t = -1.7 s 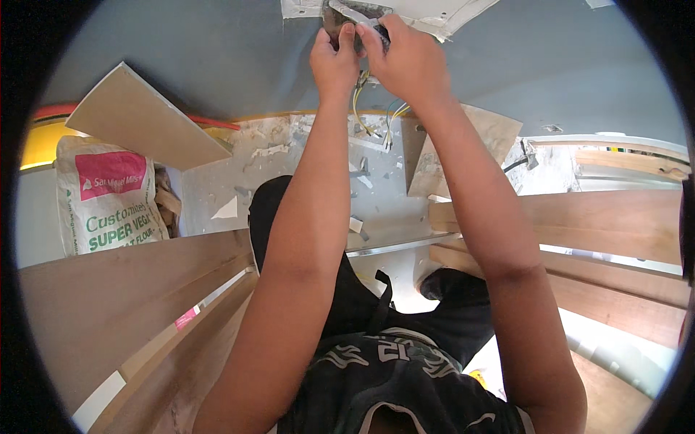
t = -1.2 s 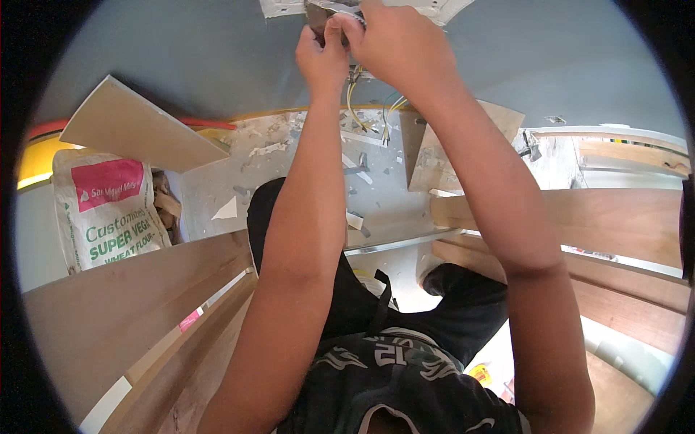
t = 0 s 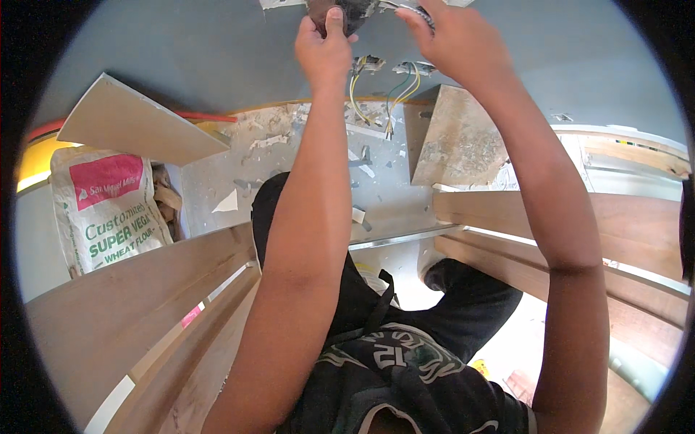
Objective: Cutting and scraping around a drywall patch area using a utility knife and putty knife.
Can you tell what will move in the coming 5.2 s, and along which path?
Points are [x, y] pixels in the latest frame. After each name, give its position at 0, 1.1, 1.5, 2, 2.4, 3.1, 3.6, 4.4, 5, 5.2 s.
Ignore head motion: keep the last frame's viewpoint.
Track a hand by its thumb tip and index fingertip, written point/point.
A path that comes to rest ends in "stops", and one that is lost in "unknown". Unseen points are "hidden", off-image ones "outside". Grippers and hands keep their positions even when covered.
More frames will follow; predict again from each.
wide putty knife with black and yellow handle: [332, 16] [385, 25] [359, 13] [351, 13] [348, 15] [339, 18] [338, 18] [327, 18] [322, 16] [335, 15]
silver and black utility knife: [415, 11] [438, 257] [439, 252] [440, 249] [441, 243] [384, 19] [389, 79] [372, 25] [362, 12] [387, 11]
left hand: [334, 5]/[333, 16] [392, 19]/[382, 30] [364, 8]/[358, 23] [356, 6]/[351, 21] [354, 7]/[351, 19] [356, 7]/[349, 17] [341, 6]/[344, 14] [341, 10]/[340, 9] [337, 5]/[333, 12] [342, 4]/[340, 11]
right hand: [408, 13]/[431, 17] [434, 245]/[439, 247] [436, 240]/[439, 240] [436, 239]/[439, 239] [437, 229]/[440, 229] [373, 27]/[395, 28] [382, 84]/[399, 80] [359, 21]/[381, 27] [358, 8]/[385, 15] [382, 9]/[408, 16]

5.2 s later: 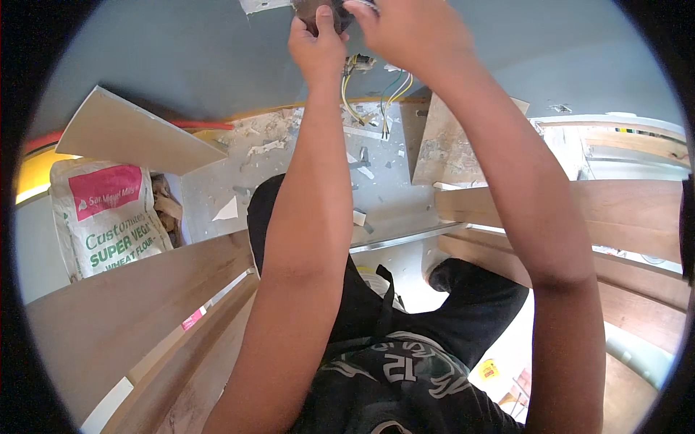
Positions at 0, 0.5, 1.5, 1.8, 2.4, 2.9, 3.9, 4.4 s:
wide putty knife with black and yellow handle: [319, 15] [319, 15] [389, 26] [380, 14] [380, 13] [381, 15] [372, 14] [372, 17]
silver and black utility knife: [367, 4] [404, 9] [453, 257] [454, 255] [454, 253] [454, 252] [431, 22] [426, 27]
left hand: [325, 4]/[324, 11] [321, 2]/[321, 14] [394, 22]/[382, 34] [386, 8]/[377, 22] [387, 6]/[378, 18] [392, 6]/[382, 21] [387, 6]/[380, 21] [390, 10]/[381, 27]
right hand: [361, 3]/[389, 8] [388, 4]/[410, 9] [449, 251]/[453, 247] [450, 248]/[454, 249] [451, 246]/[454, 246] [450, 245]/[453, 246] [420, 23]/[433, 27] [414, 21]/[428, 25]

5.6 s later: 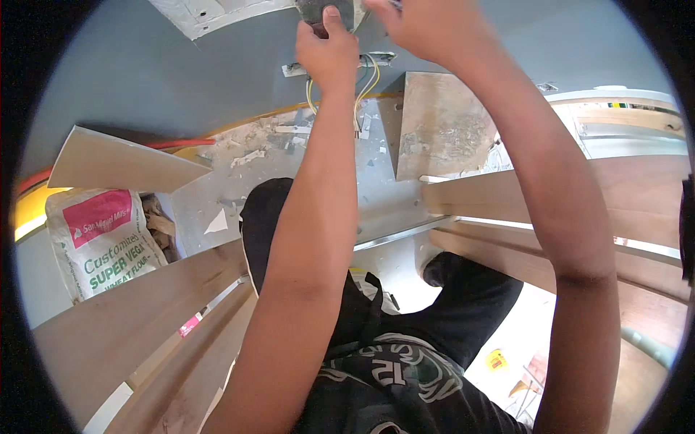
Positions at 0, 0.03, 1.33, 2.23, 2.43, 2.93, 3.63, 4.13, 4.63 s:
wide putty knife with black and yellow handle: [324, 15] [324, 15] [331, 18] [329, 17] [341, 15] [315, 55] [210, 237] [202, 239] [203, 238]
silver and black utility knife: [395, 4] [402, 4] [415, 6] [375, 4] [429, 5] [413, 23] [322, 19] [225, 75] [302, 21]
left hand: [336, 2]/[335, 17] [334, 2]/[333, 17] [337, 8]/[337, 20] [333, 8]/[335, 23] [342, 6]/[344, 25] [323, 36]/[322, 49] [200, 228]/[208, 219] [202, 224]/[208, 217] [196, 231]/[203, 226]
right hand: [378, 2]/[403, 7] [385, 1]/[409, 7] outside/[427, 4] [366, 2]/[386, 3] outside/[421, 1] [409, 14]/[423, 21] [325, 3]/[315, 13] [255, 34]/[264, 42] [307, 0]/[299, 11]

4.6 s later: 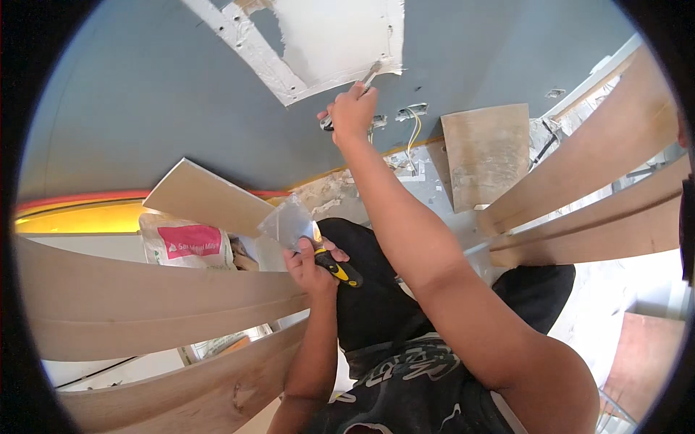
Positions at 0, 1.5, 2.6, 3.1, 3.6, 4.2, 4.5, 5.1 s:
wide putty knife with black and yellow handle: [304, 242] [301, 178] [301, 155] [320, 144] [315, 147] [311, 147] [314, 148] [287, 169]
silver and black utility knife: [356, 92] [418, 161] [340, 89] [327, 93] [361, 79] [380, 79] [393, 75] [328, 115]
left hand: [300, 235]/[304, 234] [294, 163]/[297, 167] [298, 144]/[300, 149] [318, 133]/[317, 138] [314, 136]/[313, 141] [309, 137]/[309, 142] [312, 135]/[312, 140] [285, 159]/[288, 162]
right hand: [355, 77]/[352, 85] [417, 165]/[423, 157] [336, 91]/[353, 83] [327, 99]/[342, 91] [360, 85]/[377, 79] [372, 80]/[388, 72] [386, 78]/[405, 72] [317, 120]/[332, 108]

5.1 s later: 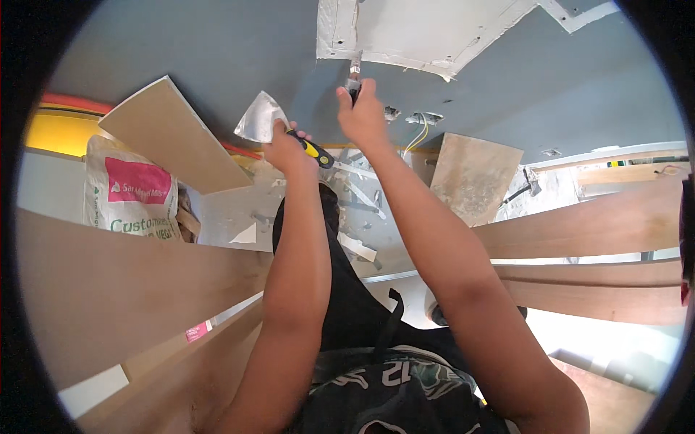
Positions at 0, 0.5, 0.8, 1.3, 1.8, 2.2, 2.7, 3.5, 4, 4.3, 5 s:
wide putty knife with black and yellow handle: [278, 129] [274, 128] [263, 136] [257, 137] [269, 133] [272, 130] [281, 124] [286, 124] [291, 122] [298, 119] [312, 114]
silver and black utility knife: [353, 87] [340, 80] [316, 78] [304, 81] [358, 68] [369, 56] [369, 62] [441, 99] [507, 140] [492, 196] [430, 144]
strip of white drywall tape: hidden hidden hidden hidden hidden hidden [359, 54] [421, 74] [485, 95] [485, 182] hidden
left hand: [280, 117]/[281, 121] [275, 117]/[275, 120] [262, 125]/[269, 124] [258, 125]/[259, 134] [269, 120]/[270, 126] [270, 119]/[274, 123] [280, 112]/[280, 119] [284, 113]/[287, 120] [290, 109]/[290, 120] [297, 107]/[297, 116] [313, 102]/[312, 106]
right hand: [340, 87]/[359, 82] [324, 81]/[343, 78] [306, 68]/[322, 70] [307, 58]/[319, 56] [336, 57]/[353, 59] [349, 52]/[370, 52] [353, 59]/[363, 54] [425, 80]/[431, 84] [498, 115]/[496, 119] [480, 177]/[482, 185] [428, 144]/[429, 134]

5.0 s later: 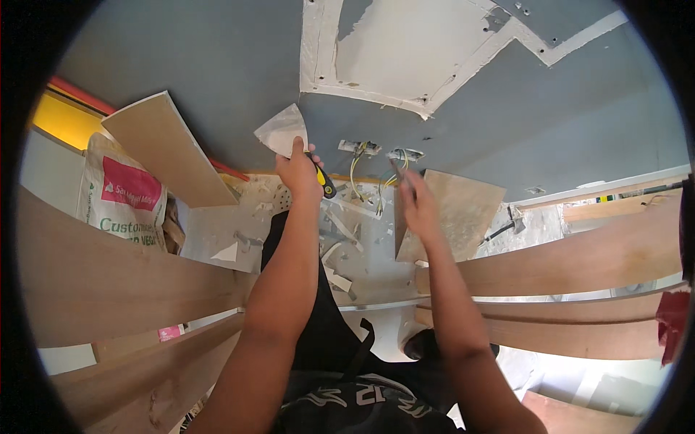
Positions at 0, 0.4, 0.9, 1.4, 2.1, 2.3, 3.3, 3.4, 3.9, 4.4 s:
wide putty knife with black and yellow handle: [295, 145] [289, 146] [262, 152] [243, 154] [243, 153] [244, 151] [253, 146] [259, 145] [275, 143] [284, 137]
silver and black utility knife: [406, 181] [379, 116] [372, 113] [349, 114] [346, 111] [316, 113] [344, 197] [350, 218] [384, 63] [392, 49]
left hand: [297, 134]/[297, 138] [293, 135]/[292, 139] [264, 141]/[263, 148] [241, 142]/[247, 147] [240, 143]/[248, 145] [243, 140]/[246, 147] [252, 137]/[254, 144] [260, 135]/[262, 141] [276, 131]/[277, 141] [285, 129]/[288, 137]
right hand: [403, 181]/[405, 171] [372, 112]/[380, 114] [366, 110]/[370, 115] [340, 108]/[341, 117] [340, 105]/[343, 113] [317, 110]/[324, 119] [337, 195]/[344, 199] [345, 215]/[352, 217] [380, 65]/[393, 46] [387, 51]/[401, 33]

